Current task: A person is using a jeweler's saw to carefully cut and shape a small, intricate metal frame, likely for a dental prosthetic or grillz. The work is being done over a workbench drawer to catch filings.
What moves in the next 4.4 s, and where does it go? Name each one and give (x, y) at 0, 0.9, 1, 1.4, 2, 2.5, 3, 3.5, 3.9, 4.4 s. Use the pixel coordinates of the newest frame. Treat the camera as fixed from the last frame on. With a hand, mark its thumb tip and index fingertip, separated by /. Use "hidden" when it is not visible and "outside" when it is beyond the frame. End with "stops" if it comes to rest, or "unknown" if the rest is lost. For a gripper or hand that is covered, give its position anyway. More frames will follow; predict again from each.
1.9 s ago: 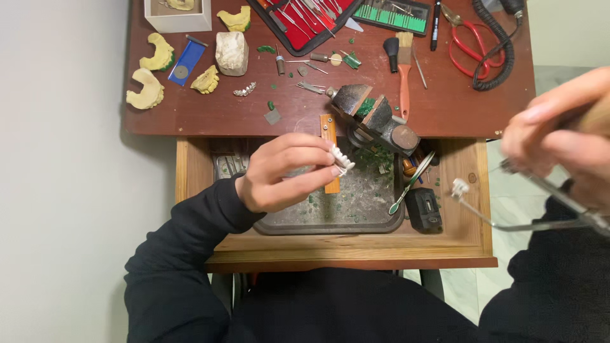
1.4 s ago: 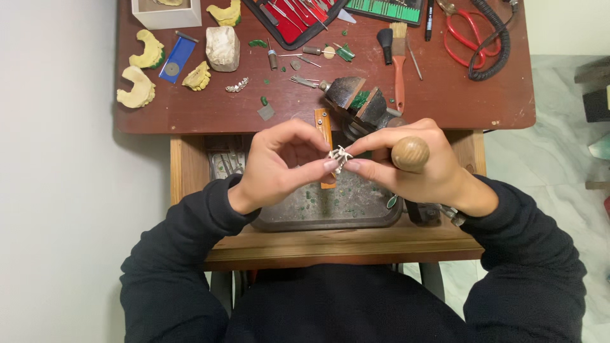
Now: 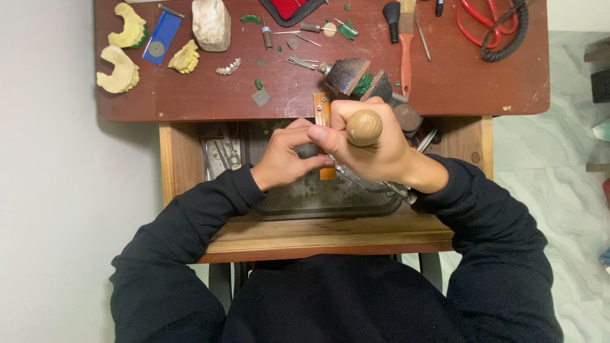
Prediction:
jeweler's saw with wooden handle: (364, 130) (328, 146) (328, 146) (329, 142) (320, 148) (324, 157) (320, 150) (325, 147) (329, 145) (343, 131)
left hand: (333, 164)/(333, 151) (318, 161)/(307, 154) (319, 160)/(308, 153) (316, 160)/(307, 150) (320, 160)/(314, 148) (324, 162)/(319, 147) (320, 160)/(315, 147) (323, 161)/(319, 148) (321, 160)/(315, 149) (322, 158)/(320, 148)
right hand: (314, 128)/(348, 150) (287, 149)/(322, 161) (287, 148)/(322, 161) (288, 145)/(324, 160) (283, 148)/(317, 161) (285, 158)/(321, 168) (283, 152)/(319, 165) (289, 150)/(322, 162) (289, 151)/(321, 163) (296, 134)/(324, 153)

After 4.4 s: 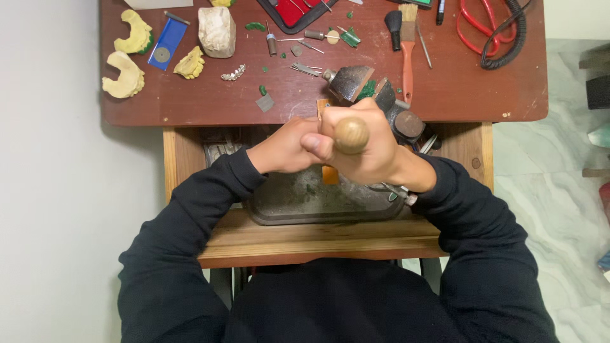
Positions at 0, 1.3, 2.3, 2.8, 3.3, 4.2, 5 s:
jeweler's saw with wooden handle: (351, 135) (347, 126) (353, 120) (343, 122) (339, 121) (330, 127) (343, 142)
right hand: (305, 137)/(332, 157) (305, 125)/(329, 146) (311, 116)/(335, 139) (305, 118)/(329, 140) (305, 114)/(330, 139) (300, 124)/(322, 145) (305, 154)/(333, 158)

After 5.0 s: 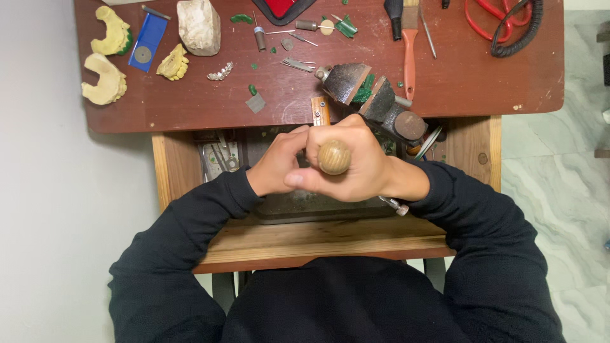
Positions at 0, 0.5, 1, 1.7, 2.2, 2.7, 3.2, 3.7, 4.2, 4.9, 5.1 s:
jeweler's saw with wooden handle: (334, 157) (330, 149) (337, 141) (337, 149) (335, 150) (333, 142) (334, 141) (340, 145) (341, 157) (333, 140) (343, 136)
left hand: (324, 171)/(312, 163) (326, 163)/(314, 161) (326, 163)/(318, 159) (333, 165)/(325, 158) (331, 168)/(319, 160) (333, 166)/(324, 155) stops
right hand: (292, 172)/(324, 174) (293, 147)/(324, 167) (294, 143)/(325, 163) (301, 146)/(331, 167) (300, 143)/(329, 166) (297, 139)/(325, 161) (295, 137)/(327, 158) (302, 141)/(331, 161) (307, 153)/(336, 173) (300, 142)/(332, 163) (303, 134)/(329, 160)

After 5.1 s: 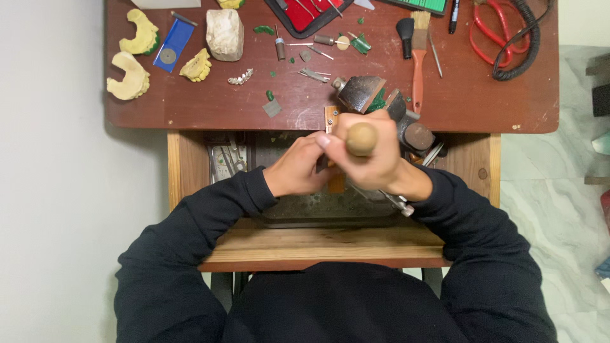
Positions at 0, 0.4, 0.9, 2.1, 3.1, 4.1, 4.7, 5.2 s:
jeweler's saw with wooden handle: (361, 140) (363, 146) (358, 145) (348, 149) (358, 134) (362, 133) (369, 143) (371, 148)

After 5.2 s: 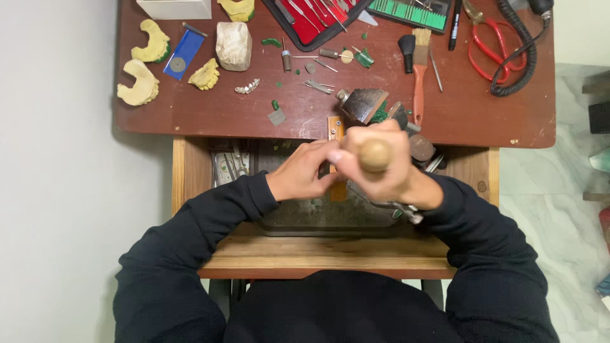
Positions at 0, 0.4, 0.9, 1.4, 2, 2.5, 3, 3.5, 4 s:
jeweler's saw with wooden handle: (376, 156) (354, 150) (366, 155) (376, 162) (391, 146) (375, 145) (359, 150) (363, 149) (364, 152)

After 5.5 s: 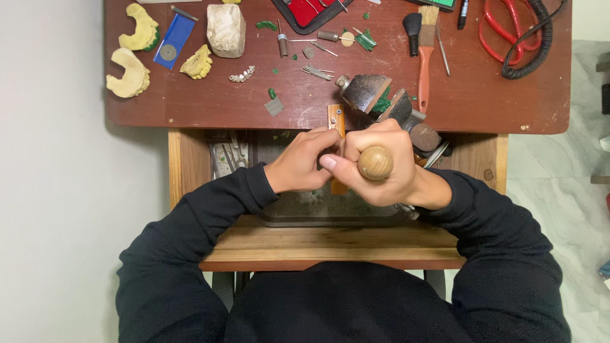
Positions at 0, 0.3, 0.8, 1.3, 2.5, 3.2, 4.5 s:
jeweler's saw with wooden handle: (376, 164) (371, 160) (381, 150) (401, 148) (366, 145) (361, 138) (375, 151)
right hand: (326, 161)/(360, 180) (326, 159)/(359, 175) (333, 151)/(366, 172) (340, 147)/(375, 172) (333, 142)/(359, 163) (331, 141)/(354, 162) (333, 149)/(361, 172)

